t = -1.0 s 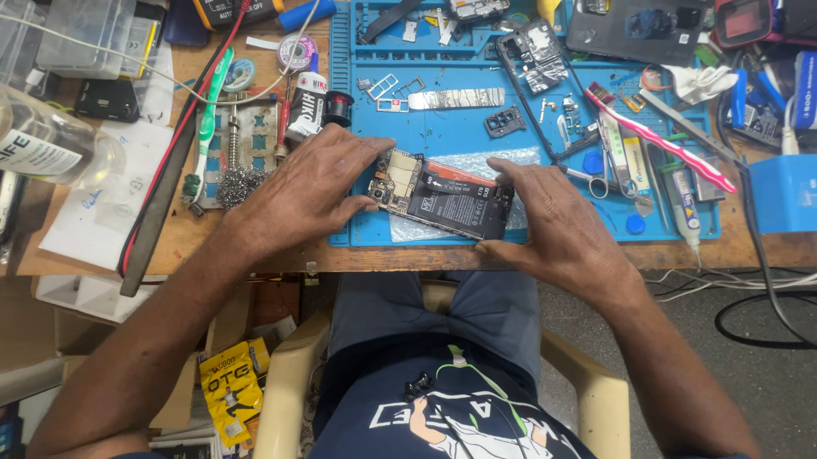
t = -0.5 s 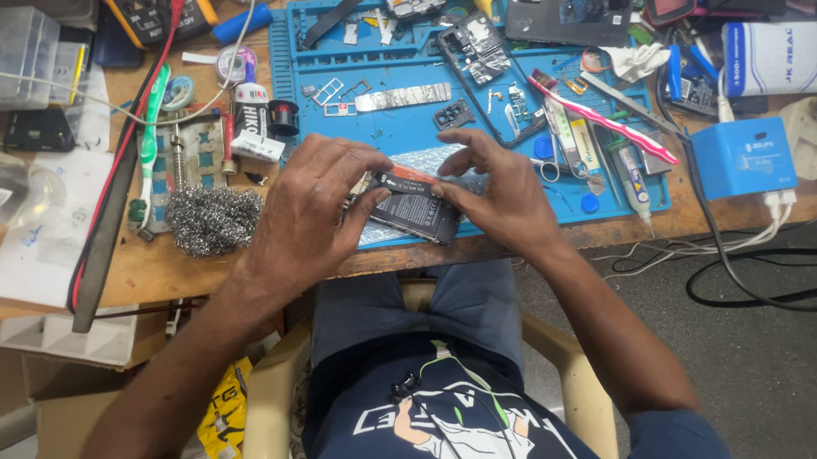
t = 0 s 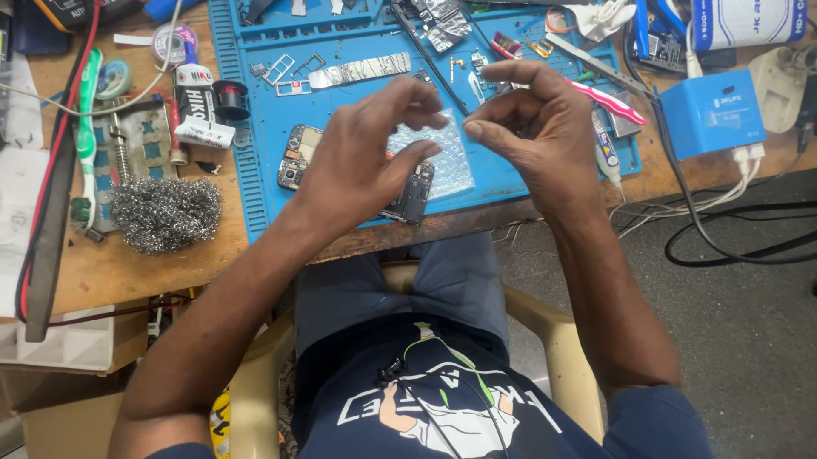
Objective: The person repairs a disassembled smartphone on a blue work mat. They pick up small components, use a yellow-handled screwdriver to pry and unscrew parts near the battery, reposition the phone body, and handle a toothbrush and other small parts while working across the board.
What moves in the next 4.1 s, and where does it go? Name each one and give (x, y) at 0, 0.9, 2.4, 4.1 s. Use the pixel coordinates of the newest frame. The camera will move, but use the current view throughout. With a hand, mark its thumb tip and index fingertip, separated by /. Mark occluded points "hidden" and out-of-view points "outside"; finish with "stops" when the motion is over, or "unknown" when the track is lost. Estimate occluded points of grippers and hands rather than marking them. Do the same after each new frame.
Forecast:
left hand: (438, 147)/(430, 106) (460, 178)/(468, 175) (425, 225)/(462, 212) (435, 228)/(459, 211)
right hand: (466, 130)/(486, 76) (535, 171)/(550, 142) (774, 275)/(744, 255) unknown

